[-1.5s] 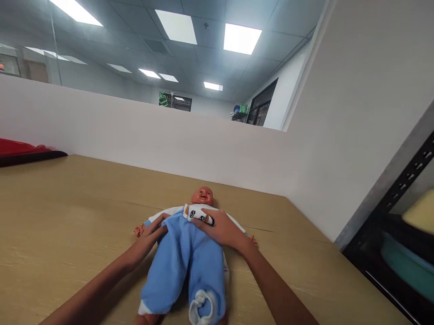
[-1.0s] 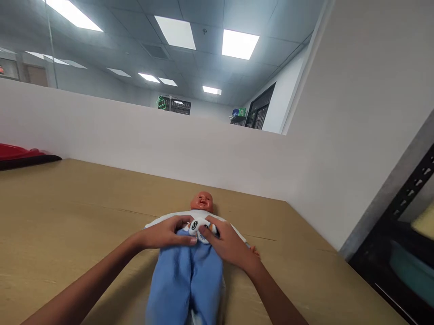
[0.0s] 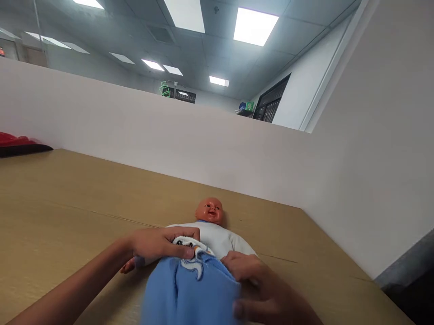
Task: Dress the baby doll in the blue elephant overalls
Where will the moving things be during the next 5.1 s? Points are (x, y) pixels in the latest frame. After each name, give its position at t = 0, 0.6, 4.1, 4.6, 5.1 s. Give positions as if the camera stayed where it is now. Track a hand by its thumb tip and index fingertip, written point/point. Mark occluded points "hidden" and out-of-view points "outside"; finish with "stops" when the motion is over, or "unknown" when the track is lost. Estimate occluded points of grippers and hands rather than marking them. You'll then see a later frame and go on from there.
blue elephant overalls: (191, 291) (194, 298) outside outside outside
baby doll in white outfit: (203, 250) (203, 250) (203, 250) (203, 250) (205, 268)
left hand: (197, 258)/(190, 255) (183, 262)/(191, 246) outside outside outside

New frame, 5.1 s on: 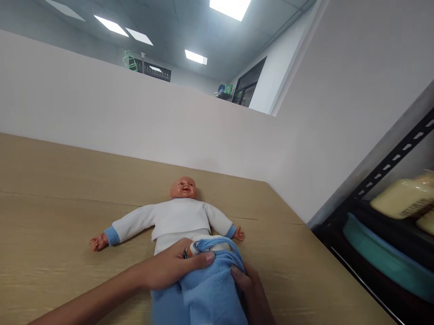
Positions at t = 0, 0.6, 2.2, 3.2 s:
blue elephant overalls: (203, 291) (201, 271) (193, 260) (179, 244)
baby doll in white outfit: (182, 230) (179, 222) (177, 222) (174, 217)
left hand: (218, 254)/(212, 269) (210, 236)/(205, 240) (198, 231)/(198, 228) (165, 219)/(162, 212)
right hand: (232, 265)/(226, 264) (226, 235)/(221, 229) (212, 221)/(207, 218) (199, 208)/(199, 209)

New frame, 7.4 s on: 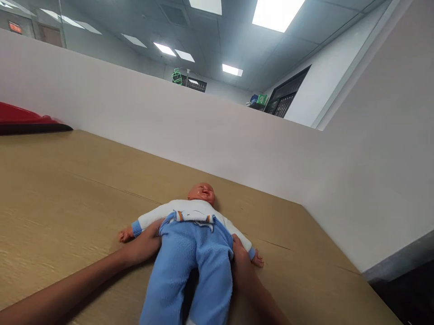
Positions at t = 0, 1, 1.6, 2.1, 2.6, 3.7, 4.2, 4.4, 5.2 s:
blue elephant overalls: (194, 257) (192, 251) (186, 251) (188, 243) (180, 256) (192, 249) (194, 251) (195, 246) (199, 253)
baby doll in white outfit: (197, 230) (196, 229) (192, 228) (194, 223) (186, 234) (195, 229) (198, 229) stops
left hand: (174, 238)/(184, 231) (176, 213)/(176, 215) (171, 223)/(174, 221) (162, 208)/(165, 206) (168, 201)/(167, 200) (191, 199)/(189, 201) (187, 202)/(192, 198) (209, 206)/(214, 207) (226, 237)/(234, 231)

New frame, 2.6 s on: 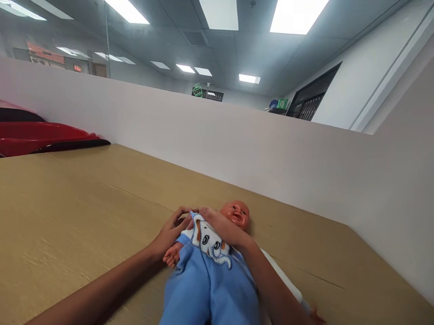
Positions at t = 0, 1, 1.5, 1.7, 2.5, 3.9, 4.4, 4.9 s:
blue elephant overalls: (210, 284) (221, 274) (224, 278) (227, 275) (232, 285) (226, 288) (232, 288) (229, 295)
baby doll in white outfit: (216, 257) (223, 250) (227, 251) (226, 254) (228, 255) (227, 257) (230, 258) (232, 261)
left hand: (195, 217)/(193, 215) (217, 215)/(215, 217) (214, 218)/(219, 214) (240, 226)/(245, 227) (264, 267)/(273, 261) (259, 240)/(255, 240) (253, 228)/(256, 228) (248, 231)/(248, 231)
right hand: (200, 215)/(193, 225) (217, 218)/(224, 225) (261, 226)/(259, 225) (290, 290)/(290, 264) (267, 260)/(272, 255) (268, 252)/(267, 256) (259, 235)/(258, 240) unknown

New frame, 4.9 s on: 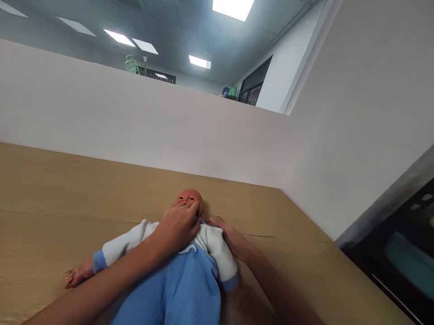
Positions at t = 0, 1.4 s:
blue elephant overalls: (178, 291) (190, 279)
left hand: (197, 219)/(198, 218) (152, 260)/(153, 261)

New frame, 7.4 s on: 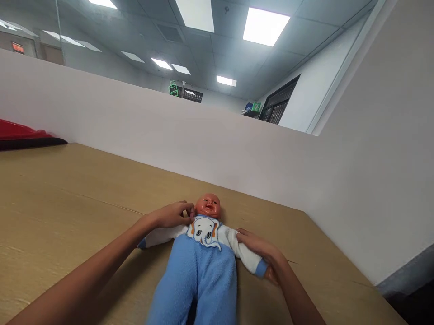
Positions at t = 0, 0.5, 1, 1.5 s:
baby doll in white outfit: (203, 248) (202, 248) (202, 247) (200, 260)
left hand: (195, 221)/(193, 220) (188, 217)/(182, 223) (166, 229)/(165, 226) (159, 249)/(160, 247)
right hand: (237, 238)/(231, 240) (234, 243)/(229, 241) (247, 266)/(244, 258) (254, 287)/(249, 278)

